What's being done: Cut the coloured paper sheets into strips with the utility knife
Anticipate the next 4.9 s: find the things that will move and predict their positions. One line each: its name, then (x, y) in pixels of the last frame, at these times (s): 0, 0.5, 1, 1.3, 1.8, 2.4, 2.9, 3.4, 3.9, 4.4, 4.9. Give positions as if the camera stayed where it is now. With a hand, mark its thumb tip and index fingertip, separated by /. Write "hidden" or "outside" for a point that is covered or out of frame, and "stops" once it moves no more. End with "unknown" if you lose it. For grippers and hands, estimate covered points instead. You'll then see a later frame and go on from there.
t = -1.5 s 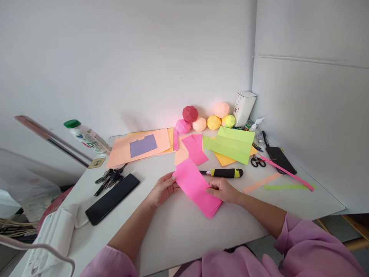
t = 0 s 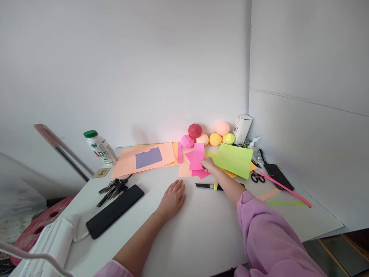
pink paper rectangle: (196, 173) (195, 163) stops

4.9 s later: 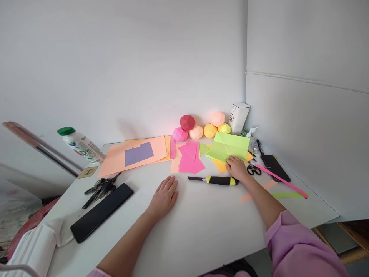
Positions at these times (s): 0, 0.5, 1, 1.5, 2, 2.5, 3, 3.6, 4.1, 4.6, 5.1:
large green paper sheet: (229, 148) (229, 148) (217, 171) (163, 223) (166, 225) (155, 226) stops
black and yellow utility knife: (214, 180) (214, 180) (214, 180) (214, 180) (214, 180) (213, 179) (203, 199) (209, 208) (232, 241) (233, 238) (232, 237)
right hand: (227, 164)/(225, 161) (227, 164)/(225, 162) (209, 183)/(202, 181) (200, 200)/(191, 211) (204, 186)/(197, 190) (215, 182)/(212, 179) (198, 192)/(196, 196) (204, 204)/(204, 205) (244, 248)/(227, 233) (244, 248)/(227, 232) (242, 245)/(227, 229)

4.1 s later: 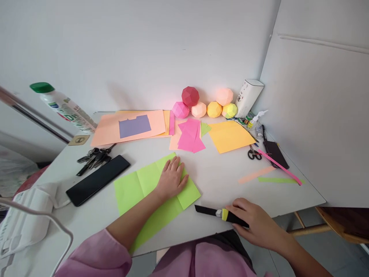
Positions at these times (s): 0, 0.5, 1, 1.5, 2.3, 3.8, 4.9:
black and yellow utility knife: (225, 215) (226, 214) (225, 213) (221, 213) (219, 210) (213, 189) (223, 202)
left hand: (187, 175)/(184, 166) (189, 177)/(185, 165) (188, 176)/(185, 165) (196, 187)/(187, 167) (197, 189)/(188, 167) (199, 191)/(188, 167) (186, 174)/(186, 167)
right hand: (238, 223)/(223, 210) (237, 223)/(223, 208) (235, 220)/(223, 206) (232, 222)/(220, 208) (228, 220)/(218, 206) (222, 193)/(212, 185) (234, 206)/(221, 198)

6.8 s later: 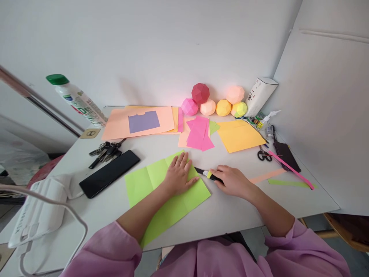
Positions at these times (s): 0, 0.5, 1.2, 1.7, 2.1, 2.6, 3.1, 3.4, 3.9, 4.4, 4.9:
small green paper rectangle: hidden hidden hidden hidden hidden hidden (195, 192) (196, 191) (200, 191) (200, 180) (203, 138)
black and yellow utility knife: (211, 176) (206, 173) (203, 166) (201, 162) (200, 160) (202, 160) (211, 168) (215, 165) (245, 150) (249, 152) (249, 152)
left hand: (198, 178)/(191, 161) (191, 168)/(189, 160) (191, 169)/(188, 160) (191, 169)/(187, 160) (191, 168)/(188, 160) (191, 169)/(188, 159) (185, 159)/(176, 147) (181, 157)/(176, 148) (182, 158)/(178, 151) (176, 155)/(172, 151) (190, 172)/(181, 158)
right hand: (216, 180)/(209, 172) (212, 177)/(205, 169) (208, 170)/(201, 162) (206, 165)/(200, 158) (204, 164)/(200, 156) (205, 165)/(200, 156) (215, 170)/(205, 162) (220, 167)/(211, 159) (239, 150)/(237, 146) (203, 167)/(204, 166) (205, 135)/(205, 133)

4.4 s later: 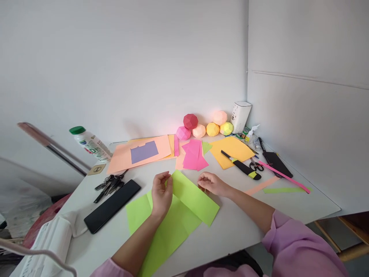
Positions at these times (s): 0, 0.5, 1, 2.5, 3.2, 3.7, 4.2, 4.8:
large green paper sheet: (163, 222) (163, 222) (174, 224) (177, 223) (177, 223) (172, 223) (165, 219) (166, 216)
small green paper rectangle: (195, 198) (196, 158) (197, 155) stops
left hand: (171, 178)/(168, 174) (187, 193)/(178, 181) (191, 202)/(187, 185) (193, 195)/(191, 181) (192, 193)/(190, 179) (187, 193)/(192, 186) (189, 195)/(186, 185) (193, 191)/(192, 187)
right hand: (198, 185)/(199, 184) (198, 155)/(198, 153) (204, 176)/(200, 174) (195, 194)/(190, 188) (215, 226)/(209, 212) (214, 231)/(208, 218) (207, 231)/(199, 217) (216, 239)/(209, 237)

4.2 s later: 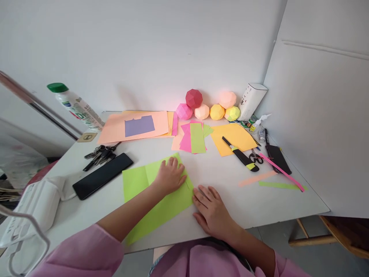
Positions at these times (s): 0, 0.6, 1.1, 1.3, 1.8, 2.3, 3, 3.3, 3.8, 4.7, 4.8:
black and yellow utility knife: (240, 155) (240, 155) (238, 154) (237, 154) (216, 215) (218, 211) (216, 216) (214, 216) (217, 216) (214, 208) (214, 209)
left hand: (183, 177)/(182, 167) (188, 174)/(187, 169) (191, 179)/(187, 168) (190, 179)/(186, 168) (190, 179)/(186, 168) (190, 179)/(185, 167) (194, 186)/(185, 166) stops
right hand: (196, 213)/(190, 200) (204, 222)/(197, 219) (234, 160)/(235, 153) (236, 157)/(236, 152) (232, 221)/(217, 212) (234, 221)/(220, 213) (228, 228)/(214, 217) (225, 229)/(211, 216) (227, 227)/(213, 215) (223, 219)/(210, 208) (223, 218)/(210, 207)

